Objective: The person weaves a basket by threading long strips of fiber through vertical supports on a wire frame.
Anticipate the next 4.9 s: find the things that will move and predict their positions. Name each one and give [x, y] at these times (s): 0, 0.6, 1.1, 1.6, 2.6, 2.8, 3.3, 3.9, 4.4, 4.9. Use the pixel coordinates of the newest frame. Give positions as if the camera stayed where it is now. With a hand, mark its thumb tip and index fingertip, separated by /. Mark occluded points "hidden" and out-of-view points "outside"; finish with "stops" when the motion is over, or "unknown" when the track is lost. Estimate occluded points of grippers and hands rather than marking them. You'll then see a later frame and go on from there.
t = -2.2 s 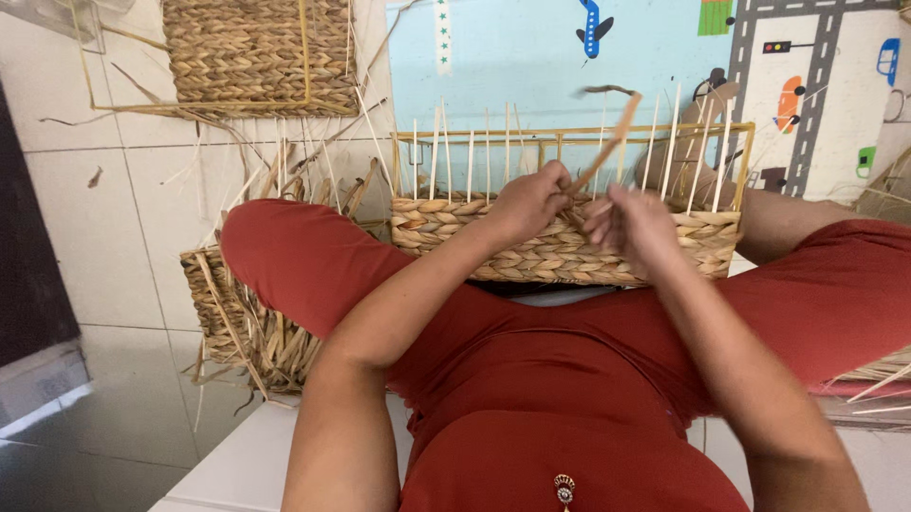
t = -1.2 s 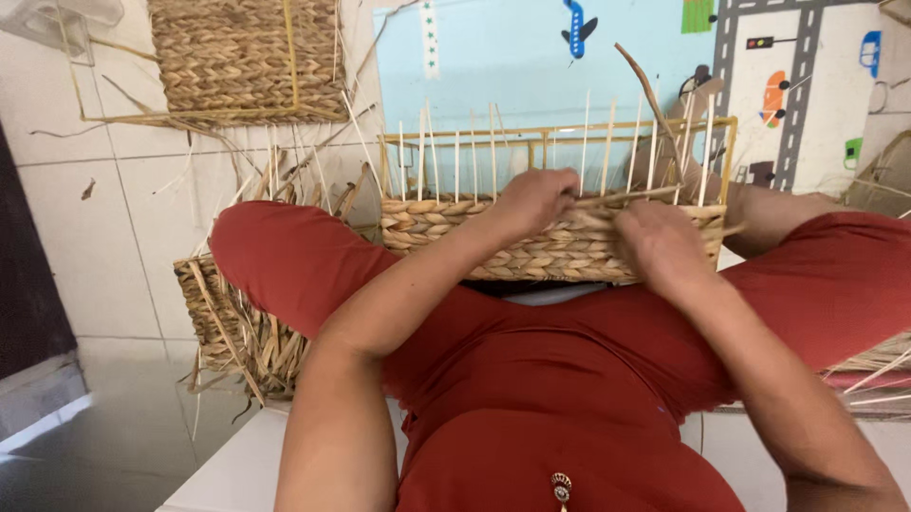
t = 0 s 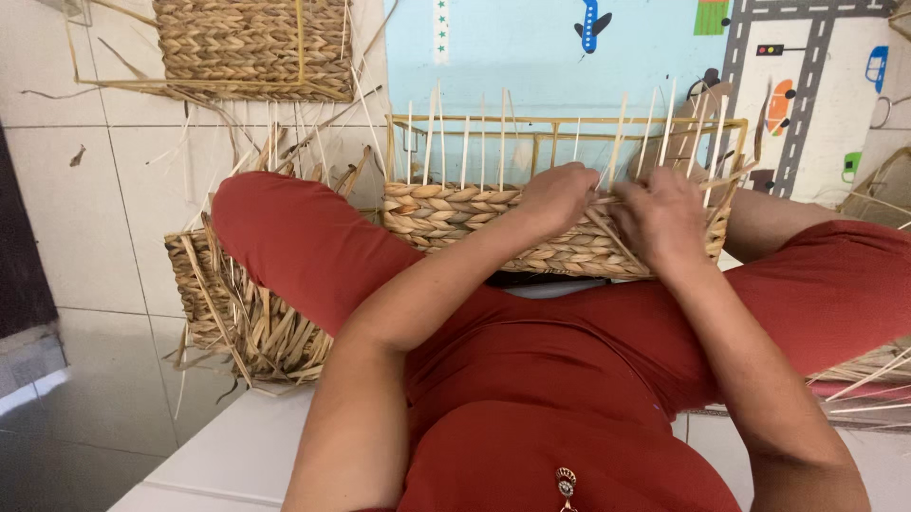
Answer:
short dried fiber strip: [697, 188] [682, 225] [602, 231] [602, 231] [602, 231] [602, 231] [628, 249] [631, 235] [633, 225] [633, 225]
long dried fiber strip: [615, 238] [759, 268] [800, 271] stops
wide pale fiber strip: hidden hidden hidden [236, 242] [622, 148] [761, 212] [764, 220] [754, 203] [755, 239] [775, 237]
left hand: [600, 201]/[587, 202] [640, 171]/[640, 166] [241, 221]/[236, 223] [283, 258]/[265, 263] [561, 143]/[565, 149] [586, 171]/[575, 188] [574, 206]/[568, 209] [589, 195]/[597, 181] [588, 186]/[583, 186] [593, 189]/[586, 196]
right hand: [610, 208]/[617, 194] [744, 252]/[755, 239] unknown

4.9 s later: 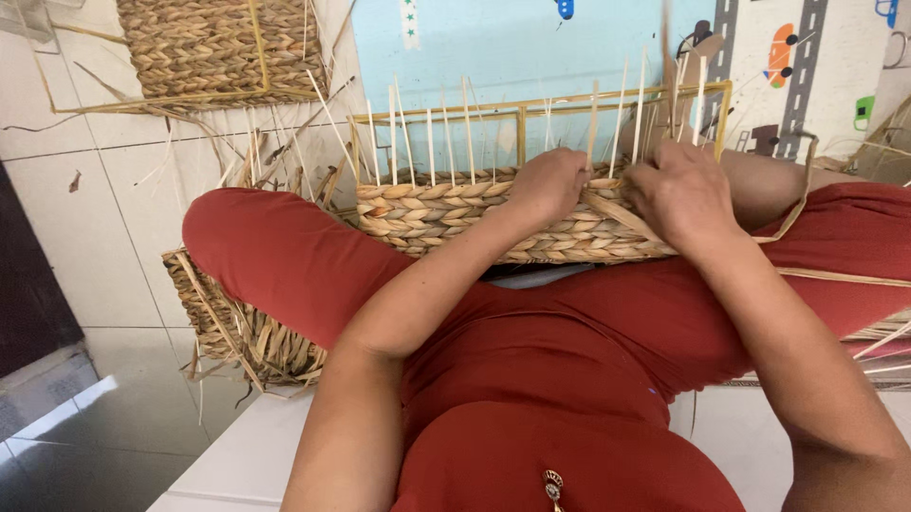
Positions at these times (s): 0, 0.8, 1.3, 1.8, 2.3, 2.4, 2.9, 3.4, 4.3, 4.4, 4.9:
wide pale fiber strip: [790, 216] [801, 157] [714, 131] [759, 144] [773, 168] [768, 155] [810, 149] [735, 149] [792, 153] [788, 162] [753, 137]
left hand: [587, 174]/[580, 183] [619, 175]/[604, 181] [604, 181]/[596, 185] [619, 182]/[611, 178] [626, 164]/[626, 169] [616, 170]/[621, 169] [627, 180]/[629, 172] [639, 183]/[638, 177] [636, 158]/[651, 143] [648, 184]/[652, 175] [659, 171]/[649, 184]
right hand: [635, 184]/[640, 170] [680, 164]/[688, 151] [631, 159]/[618, 162] [663, 170]/[659, 140] [643, 208]/[657, 186] [651, 209]/[661, 183] [679, 162]/[694, 149] [638, 154]/[633, 144] [670, 197]/[683, 188] [676, 211]/[684, 193] [668, 158]/[659, 152]

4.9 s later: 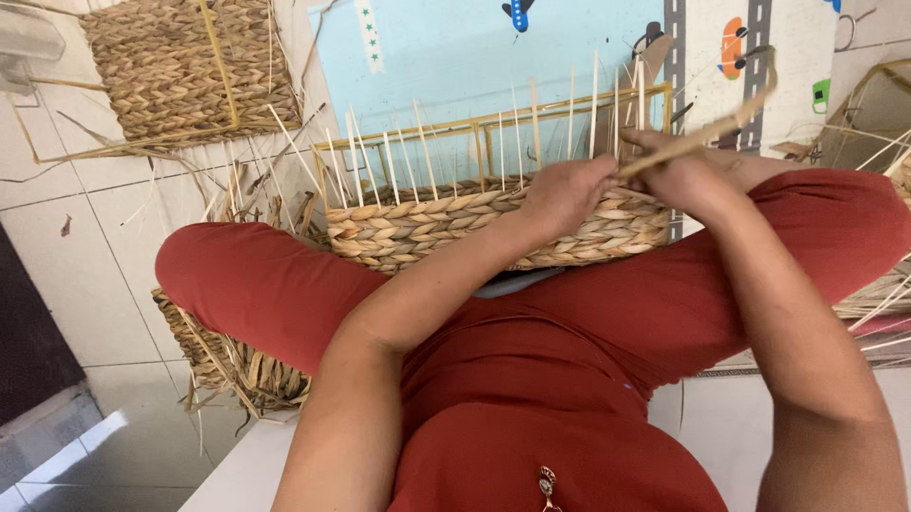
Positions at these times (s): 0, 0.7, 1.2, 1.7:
wide pale fiber strip: [705, 134] [667, 154] [651, 163] [700, 171]
left hand: [620, 173]/[613, 186] [619, 176]/[611, 171] [635, 190]/[635, 184] [647, 177]/[643, 182]
right hand: [629, 159]/[621, 154] [657, 192]/[657, 171] [668, 175]/[670, 167] [651, 163]/[644, 166]

